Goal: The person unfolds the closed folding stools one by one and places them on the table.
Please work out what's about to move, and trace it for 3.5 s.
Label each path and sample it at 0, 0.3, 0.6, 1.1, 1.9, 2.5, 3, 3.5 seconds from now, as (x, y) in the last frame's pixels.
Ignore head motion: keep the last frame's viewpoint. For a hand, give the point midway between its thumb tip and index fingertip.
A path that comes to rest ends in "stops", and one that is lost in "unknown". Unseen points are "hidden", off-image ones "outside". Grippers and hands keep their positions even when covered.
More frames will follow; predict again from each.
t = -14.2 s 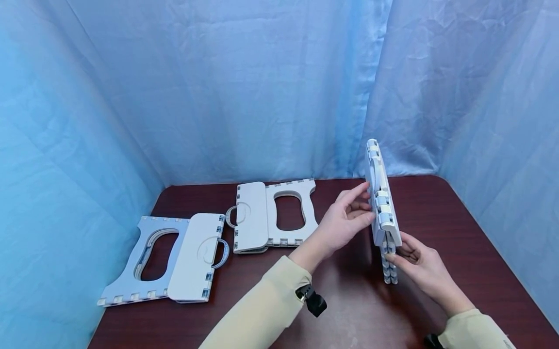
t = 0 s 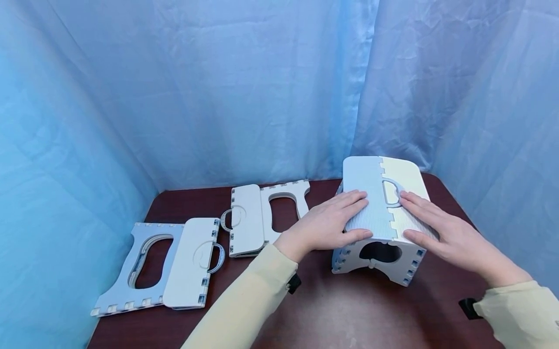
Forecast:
right hand: (403, 218) (403, 218) (403, 218) (395, 227) (405, 233) (423, 231) (410, 235) (402, 234)

